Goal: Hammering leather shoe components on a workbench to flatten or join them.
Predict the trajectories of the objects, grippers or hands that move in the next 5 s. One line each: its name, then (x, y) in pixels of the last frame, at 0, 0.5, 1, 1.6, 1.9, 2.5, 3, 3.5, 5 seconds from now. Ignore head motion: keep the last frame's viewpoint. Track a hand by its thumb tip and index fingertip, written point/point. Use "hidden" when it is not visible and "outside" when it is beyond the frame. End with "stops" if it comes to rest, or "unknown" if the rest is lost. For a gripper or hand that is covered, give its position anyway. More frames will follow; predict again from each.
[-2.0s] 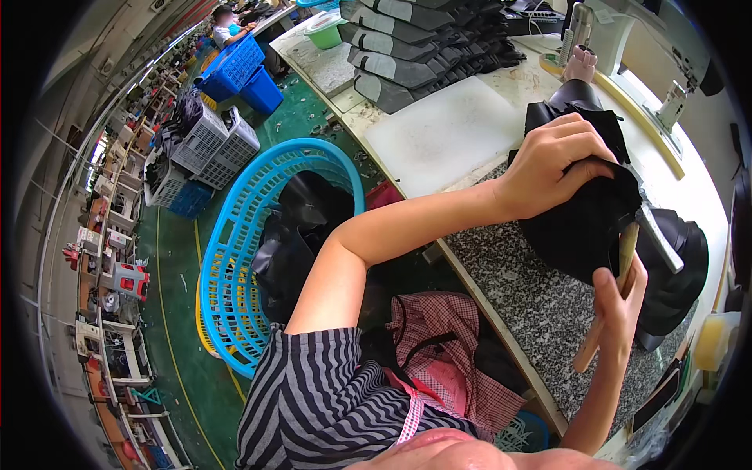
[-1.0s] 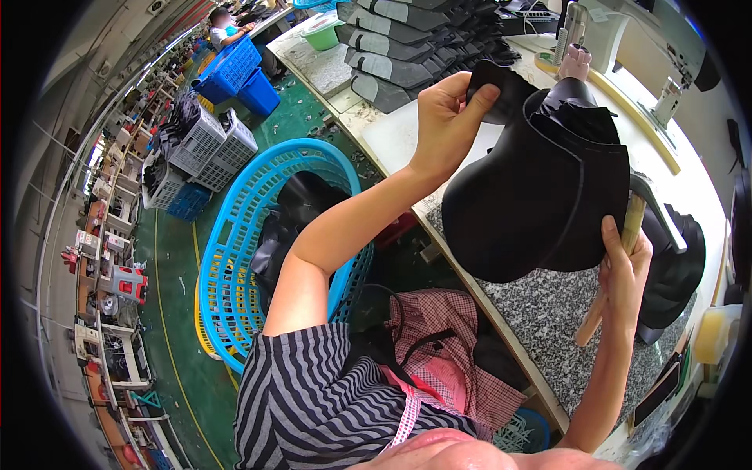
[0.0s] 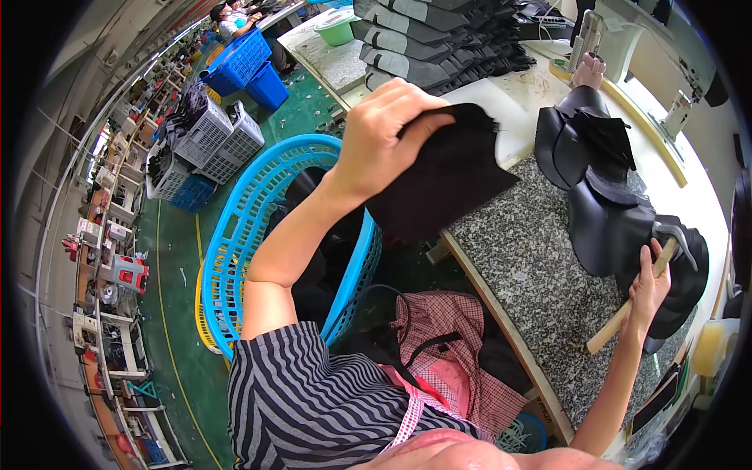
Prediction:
metal hammer with wooden handle: (664, 258) (661, 358) (611, 443) (558, 414) (550, 413) (569, 424) (563, 427) (588, 423) (602, 415)
black leather shoe upper: (441, 170) (547, 345) (535, 369) (556, 388) (563, 392) (554, 377) (552, 375) (555, 377) (561, 377)
black leather shoe upper: (609, 229) (592, 229) stops
left hand: (444, 118)/(442, 107) (576, 334)/(582, 318) (580, 358)/(580, 345) (568, 374)/(604, 364) (583, 370)/(605, 374) (572, 363)/(579, 359) (574, 368)/(581, 355) (574, 369)/(581, 355) (562, 364)/(571, 351)
right hand: (648, 246)/(652, 240) (647, 350)/(650, 337) (606, 447)/(588, 449) (553, 425)/(548, 424) (540, 429)/(546, 423) (557, 433)/(561, 428) (550, 432)/(555, 421) (573, 437)/(580, 420) (587, 415)/(586, 405)

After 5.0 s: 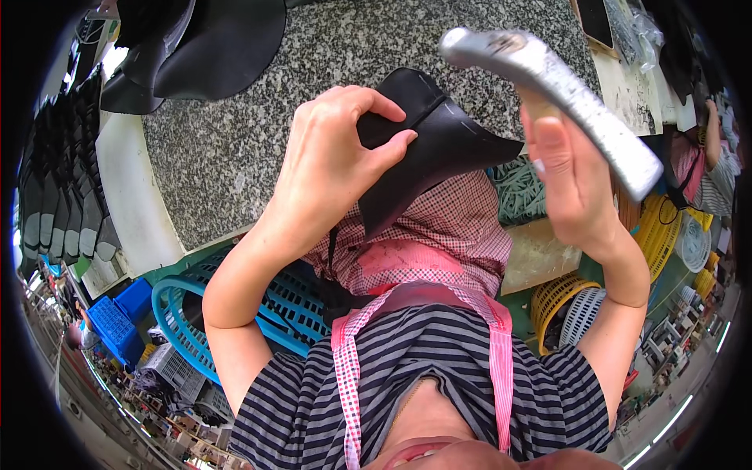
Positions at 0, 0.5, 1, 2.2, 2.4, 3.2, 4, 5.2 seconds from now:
metal hammer with wooden handle: (543, 103) (521, 112) (529, 108) (480, 132) (513, 148) (469, 152) (499, 131) (511, 107)
black leather shoe upper: (425, 143) (420, 147) (419, 146) (406, 150) (408, 150) (389, 148) (399, 146) (469, 129)
left hand: (402, 137)/(389, 114) (401, 139)/(389, 118) (387, 151)/(376, 138) (375, 151)/(367, 132) (379, 153)/(367, 132) (353, 152)/(357, 137) (367, 152)/(360, 134) (417, 135)/(417, 120)
right hand: (520, 131)/(503, 119) (504, 146)/(496, 144) (503, 146)/(490, 130) (491, 161)/(477, 150) (500, 181)/(485, 159) (456, 180)/(451, 141) (484, 167)/(479, 151) (510, 125)/(488, 107)

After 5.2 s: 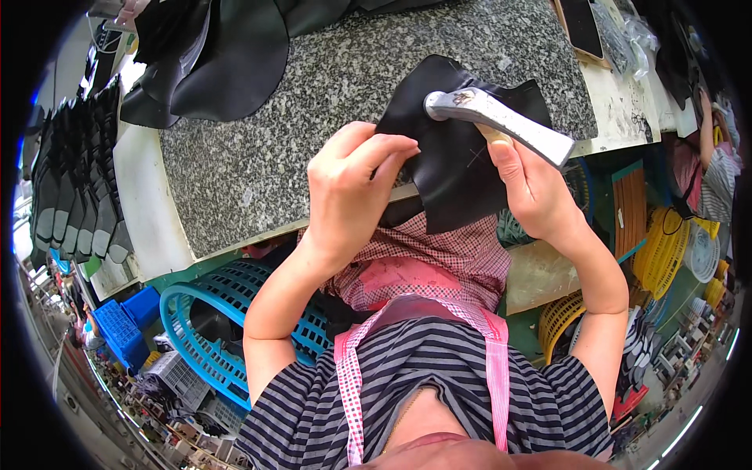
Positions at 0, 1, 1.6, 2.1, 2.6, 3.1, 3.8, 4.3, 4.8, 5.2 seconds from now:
metal hammer with wooden handle: (496, 123) (491, 124) (485, 121) (486, 120) (493, 140) (493, 126) (466, 145) (490, 174) (488, 175) (495, 146)
left hand: (408, 154)/(406, 139) (403, 146)/(395, 127) (399, 147)/(392, 136) (386, 141)/(387, 124) (395, 141)/(389, 124) (388, 140)/(377, 119) (408, 162)/(395, 92) (399, 138)/(390, 83) (388, 120)/(394, 107) (403, 161)/(395, 111)
right hand: (494, 140)/(475, 125) (504, 152)/(499, 134) (485, 139)/(461, 123) (486, 141)/(464, 121) (495, 158)/(492, 149) (489, 157)/(488, 139) (477, 168)/(477, 159) (502, 198)/(498, 186) (484, 202)/(479, 168) (493, 170)/(484, 148)

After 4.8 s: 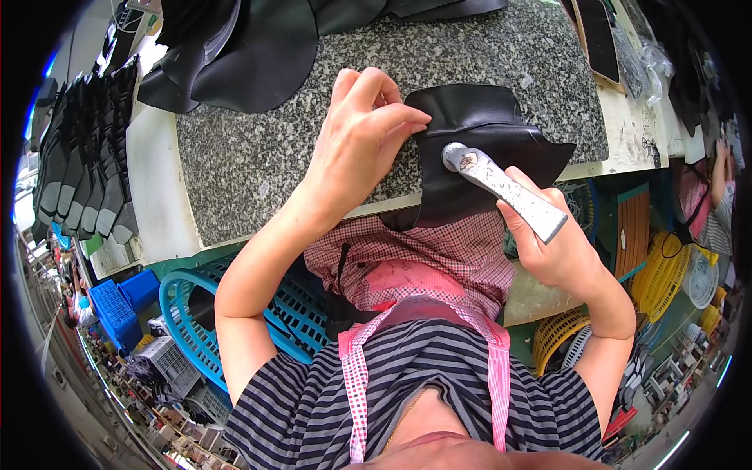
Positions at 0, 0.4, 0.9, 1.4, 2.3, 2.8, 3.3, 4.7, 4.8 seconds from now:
metal hammer with wooden handle: (503, 188) (513, 162) (458, 151) (499, 149) (558, 156) (490, 177) (508, 171) (519, 103) (532, 168)
black leather shoe upper: (482, 150) (471, 153) (471, 151) (477, 154) (449, 194) (388, 217) (238, 297) hidden hidden
black leather shoe upper: (261, 59) (261, 59) (261, 59) (261, 59) (261, 59) (261, 59) (261, 59) (424, 181) (432, 186)
left hand: (411, 127)/(418, 114) (422, 168)/(419, 119) (428, 164)/(405, 67) (428, 165)/(408, 67) (447, 140)/(454, 142) (347, 186)/(373, 190) (185, 326)/(207, 287) (409, 141)/(416, 116) (410, 143)/(428, 131)
right hand: (497, 215)/(494, 181) (509, 184)/(501, 162) (471, 173)/(477, 170) (497, 170)/(482, 140) (517, 173)/(540, 200) (445, 193)/(452, 177) (468, 184)/(472, 184) (526, 115)/(511, 153) (527, 191)/(506, 162)

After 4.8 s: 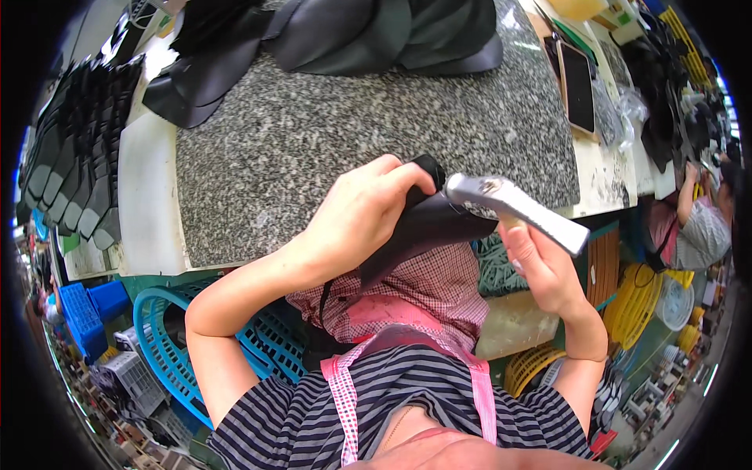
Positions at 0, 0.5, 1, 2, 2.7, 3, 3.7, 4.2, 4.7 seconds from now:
metal hammer with wooden handle: (512, 211) (497, 231) (527, 194) (518, 196) (507, 193) (497, 201) (492, 177) (491, 171) (489, 195)
black leather shoe upper: (421, 226) (414, 220) (421, 218) (421, 216) (414, 214) (411, 215) (441, 209) (440, 207) (444, 200)
left hand: (406, 186)/(423, 176) (417, 192)/(413, 170) (421, 192)/(413, 174) (404, 206)/(398, 187) (386, 217)/(379, 200) (388, 218)/(382, 206) (407, 194)/(410, 182) (411, 191)/(408, 177) (414, 189)/(407, 172)
right hand: (508, 232)/(489, 206) (488, 247)/(492, 242) (513, 213)/(503, 195) (502, 217)/(507, 203) (495, 220)/(487, 208) (475, 224)/(482, 212) (486, 193)/(475, 181) (488, 188)/(479, 175) (488, 216)/(484, 210)

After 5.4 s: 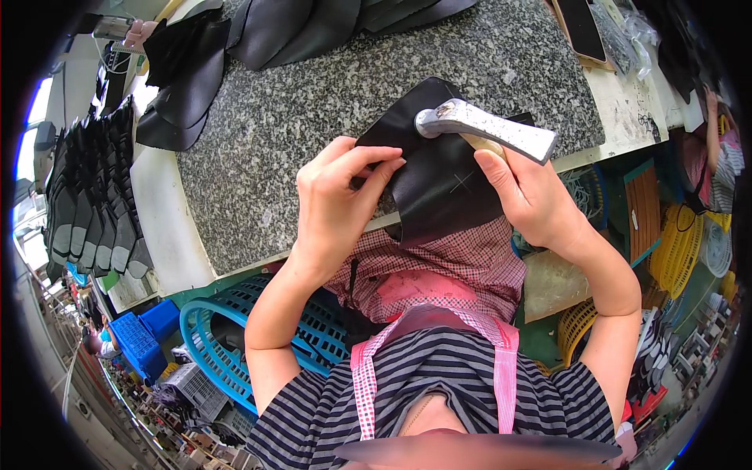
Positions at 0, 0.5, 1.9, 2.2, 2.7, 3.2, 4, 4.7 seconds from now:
metal hammer with wooden handle: (484, 132) (472, 164) (471, 143) (453, 171) (468, 158) (481, 162) (479, 129) (549, 144)
left hand: (395, 166)/(394, 149) (400, 166)/(393, 148) (387, 170)/(382, 152) (390, 168)/(383, 150) (389, 167)/(378, 149) (395, 184)/(380, 137) (397, 186)/(379, 129) (438, 156)/(412, 120)
right hand: (479, 151)/(464, 134) (478, 183)/(477, 169) (468, 164)/(457, 148) (466, 189)/(476, 182) (461, 182)/(475, 176) (464, 192)/(453, 168) (466, 154)/(449, 123) (505, 164)/(518, 160)

